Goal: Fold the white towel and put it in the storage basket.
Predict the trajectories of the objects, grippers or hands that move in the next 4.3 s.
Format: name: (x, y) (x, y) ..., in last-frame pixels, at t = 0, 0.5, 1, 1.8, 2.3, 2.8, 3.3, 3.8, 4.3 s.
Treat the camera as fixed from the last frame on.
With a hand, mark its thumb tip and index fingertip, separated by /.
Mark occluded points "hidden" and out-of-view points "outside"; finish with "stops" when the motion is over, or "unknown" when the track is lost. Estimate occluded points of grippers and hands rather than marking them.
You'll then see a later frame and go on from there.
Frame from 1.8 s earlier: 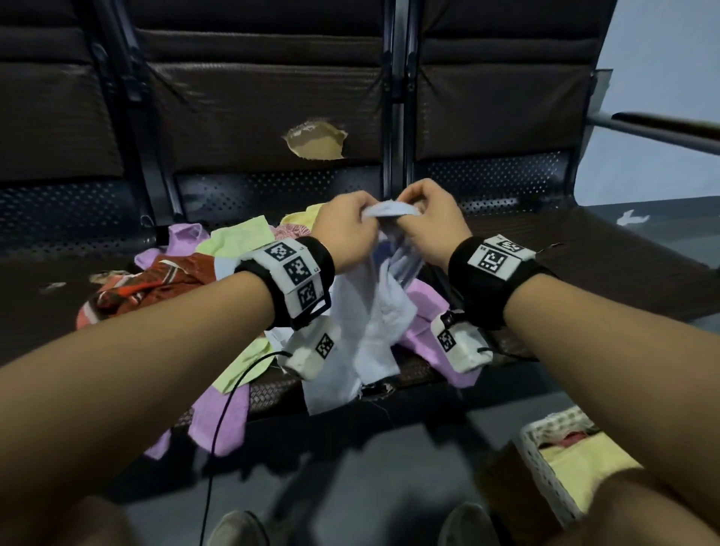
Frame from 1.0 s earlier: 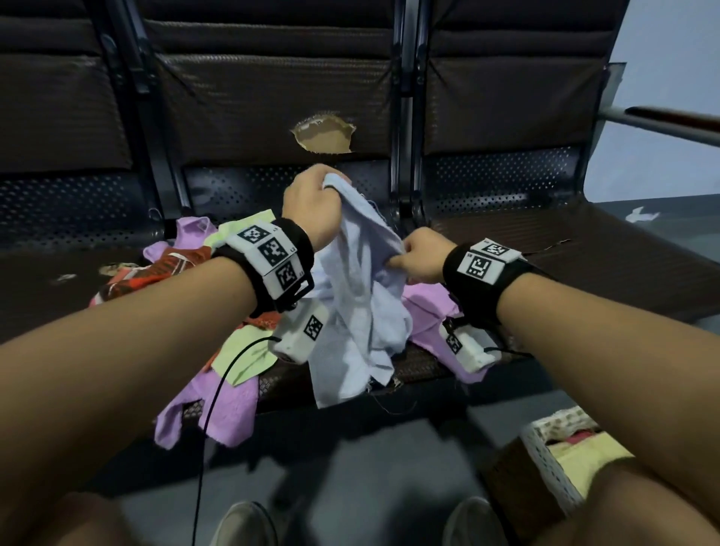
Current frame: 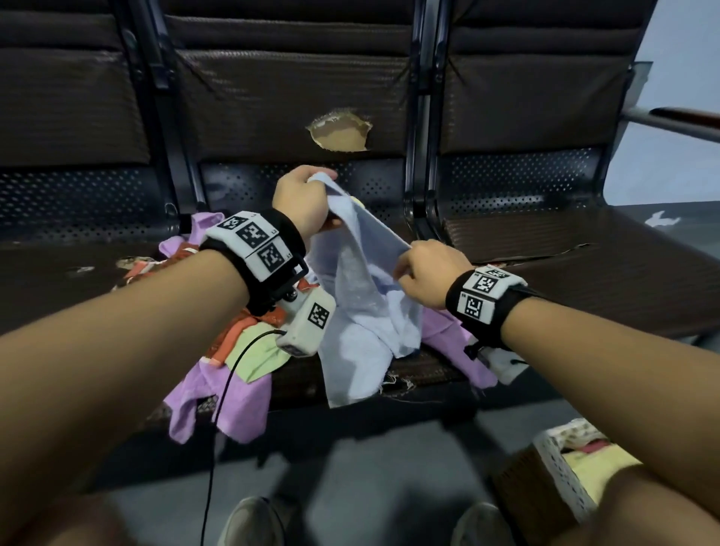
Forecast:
white towel: (360, 265) (341, 258) (367, 247) (362, 257) (385, 262) (377, 279) (369, 187) (386, 199) (372, 312)
left hand: (318, 190)/(338, 179) (305, 176)/(317, 169) (270, 201)/(279, 214) (295, 158)/(307, 197) (374, 217)/(384, 229) (358, 218)/(362, 226) (333, 96)/(331, 117) (340, 169)/(331, 189) (342, 278)/(338, 295)
right hand: (403, 274)/(397, 279) (355, 315)/(390, 318) (451, 217)/(444, 228) (418, 189)/(415, 214) (410, 238)/(386, 232) (406, 271)/(412, 268) (428, 122)/(422, 123) (428, 177)/(414, 178) (408, 298)/(399, 304)

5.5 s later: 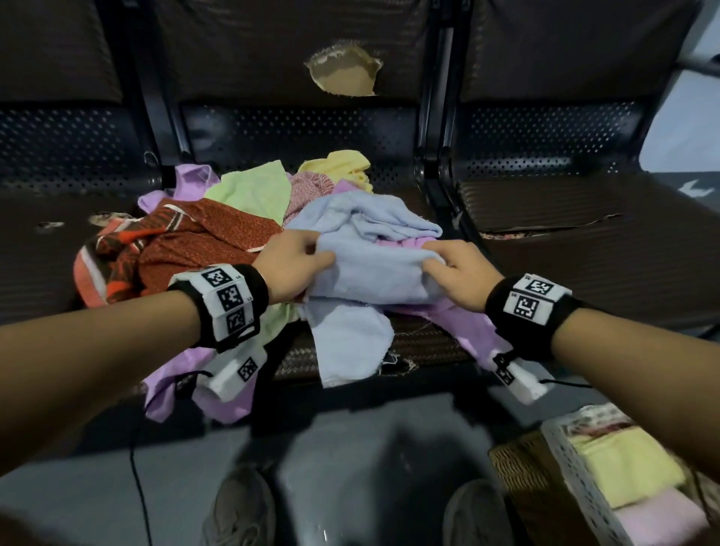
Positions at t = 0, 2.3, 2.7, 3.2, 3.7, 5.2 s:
white towel: (374, 272) (608, 468) (622, 457) stops
white towel: (351, 321) (351, 321) (351, 321) (351, 321) (336, 273) (415, 221)
right hand: (425, 262)/(436, 279) (617, 455)/(596, 455) (666, 450)/(671, 470) (471, 263)/(469, 273) (334, 306)/(348, 287) (448, 224)/(453, 187)

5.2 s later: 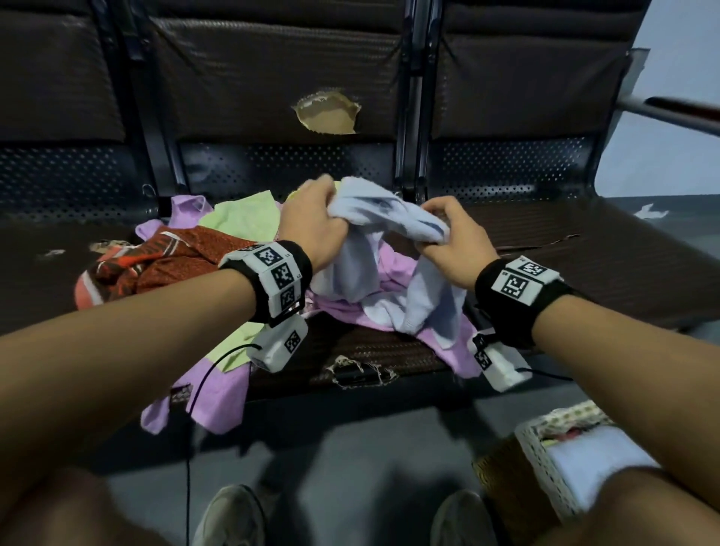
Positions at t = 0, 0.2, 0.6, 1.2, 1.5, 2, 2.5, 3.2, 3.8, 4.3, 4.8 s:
white towel: (388, 242) (369, 255) (358, 274) (363, 260) (373, 266) (350, 256) (360, 262) (376, 276) (369, 270) (363, 252) (354, 248)
left hand: (333, 218)/(335, 210) (333, 231)/(324, 203) (307, 248)/(312, 234) (314, 192)/(310, 209) (345, 218)/(326, 223) (314, 131)/(302, 175) (321, 182)/(334, 184) (336, 175)/(345, 186) (280, 184)/(272, 195) (246, 170)/(253, 177) (251, 170)/(259, 164)
right hand: (418, 245)/(421, 213) (387, 255)/(393, 215) (373, 238)/(375, 250) (389, 213)/(398, 240) (391, 182)/(401, 204) (367, 220)/(346, 240) (358, 214)/(352, 218) (357, 220)/(378, 242) (399, 242)/(413, 260) (394, 209)/(408, 233) (395, 219)/(385, 229)

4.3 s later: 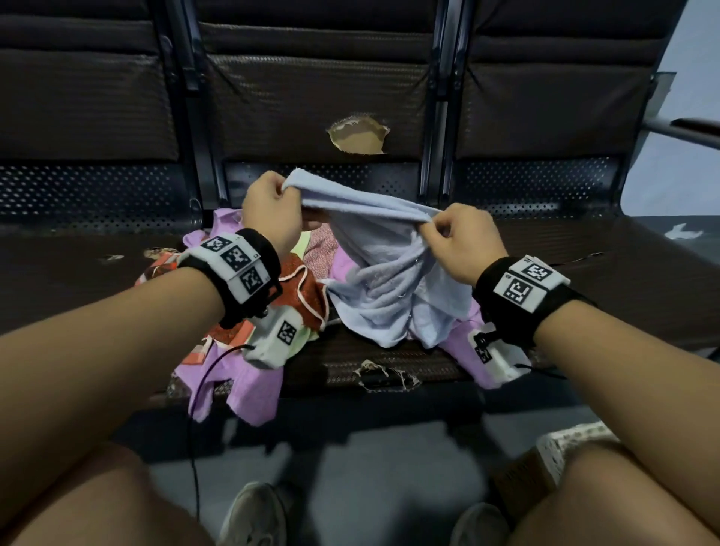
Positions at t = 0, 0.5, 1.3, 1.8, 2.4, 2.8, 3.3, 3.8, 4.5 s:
white towel: (388, 265) (379, 260) (369, 269) (367, 281) (367, 276) (373, 259) (379, 220) (390, 259) (405, 236)
left hand: (291, 188)/(296, 194) (295, 188)/(302, 183) (262, 202)/(284, 181) (254, 218)/(279, 203) (249, 219)/(260, 238) (282, 209)/(280, 203) (269, 81)/(251, 135) (411, 171)/(417, 191) (371, 139)/(371, 144)
right hand: (422, 224)/(434, 246) (422, 234)/(412, 242) (411, 279)/(438, 281) (429, 289)/(437, 292) (454, 264)/(455, 251) (464, 217)/(465, 239) (458, 128)/(473, 168) (406, 173)/(398, 177) (456, 161)/(460, 170)

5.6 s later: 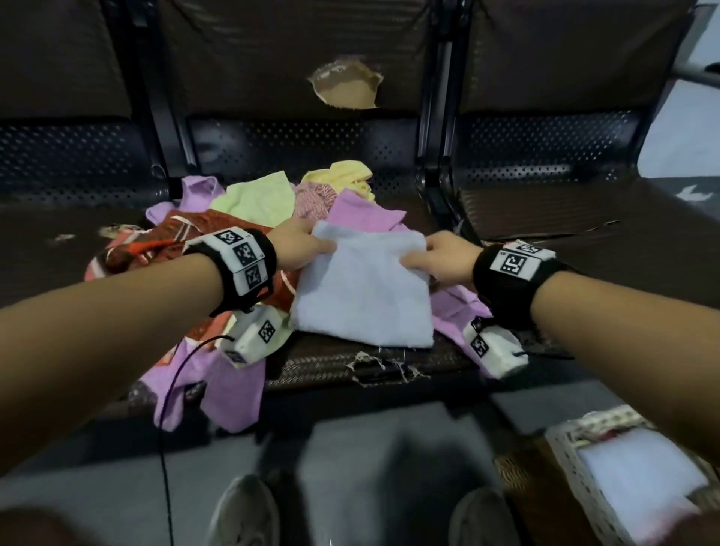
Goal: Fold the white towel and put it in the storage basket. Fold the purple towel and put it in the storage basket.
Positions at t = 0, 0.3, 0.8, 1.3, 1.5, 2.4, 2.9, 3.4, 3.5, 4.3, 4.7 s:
white towel: (366, 285) (367, 274) (363, 271) (352, 299) (343, 299) (482, 249) outside outside outside (623, 474) (623, 474)
purple towel: (444, 304) (444, 304) (444, 304) (444, 304) (444, 304) (444, 304) (444, 304) (444, 304) (444, 304) (444, 304) (378, 254)
left hand: (334, 246)/(328, 250) (333, 224)/(322, 220) (316, 296)/(328, 273) (305, 263)/(293, 269) (309, 254)/(291, 251) (475, 188)/(429, 181) outside (695, 521)/(674, 509) (697, 515)/(664, 500) (416, 291)/(415, 274) (358, 296)/(360, 293)
right hand: (404, 262)/(408, 270) (398, 239)/(404, 241) (397, 307)/(391, 284) (396, 279)/(401, 272) (374, 288)/(376, 268) (463, 228)/(456, 221) outside (691, 537)/(660, 537) (699, 537)/(675, 542) (436, 276)/(434, 276) (398, 300)/(401, 293)

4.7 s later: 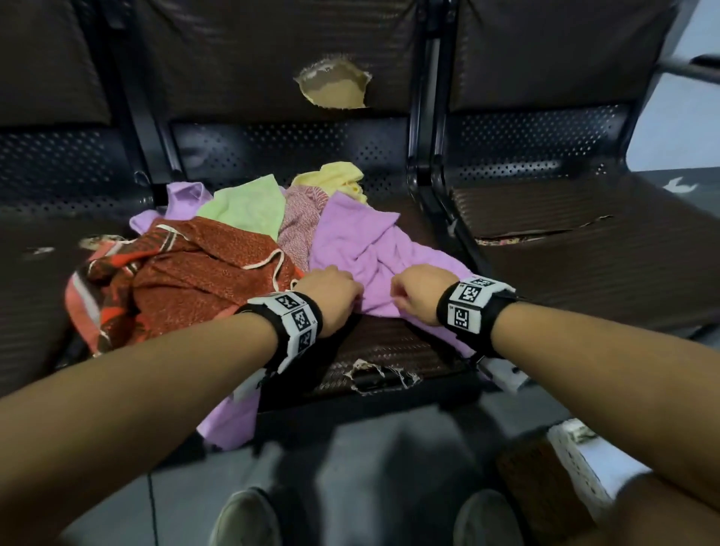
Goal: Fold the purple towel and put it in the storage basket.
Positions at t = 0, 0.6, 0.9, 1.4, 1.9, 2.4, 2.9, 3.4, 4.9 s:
purple towel: (374, 259) (396, 298) (392, 294) (401, 264) (402, 271) (393, 271) (383, 281) (386, 280) (390, 221)
left hand: (353, 301)/(356, 297) (394, 258)/(358, 231) (344, 212)/(348, 235) (321, 240)/(321, 246) (366, 261)/(348, 257) (296, 210)/(307, 204) (254, 206)/(282, 184) (263, 220)/(280, 199) (210, 15)/(207, 72)
right hand: (394, 304)/(398, 296) (418, 254)/(414, 261) (382, 228)/(395, 231) (445, 168)/(422, 173) (439, 210)/(442, 214) (428, 242)/(405, 219) (424, 301)/(415, 310) (385, 358)/(436, 352) (504, 104)/(518, 136)

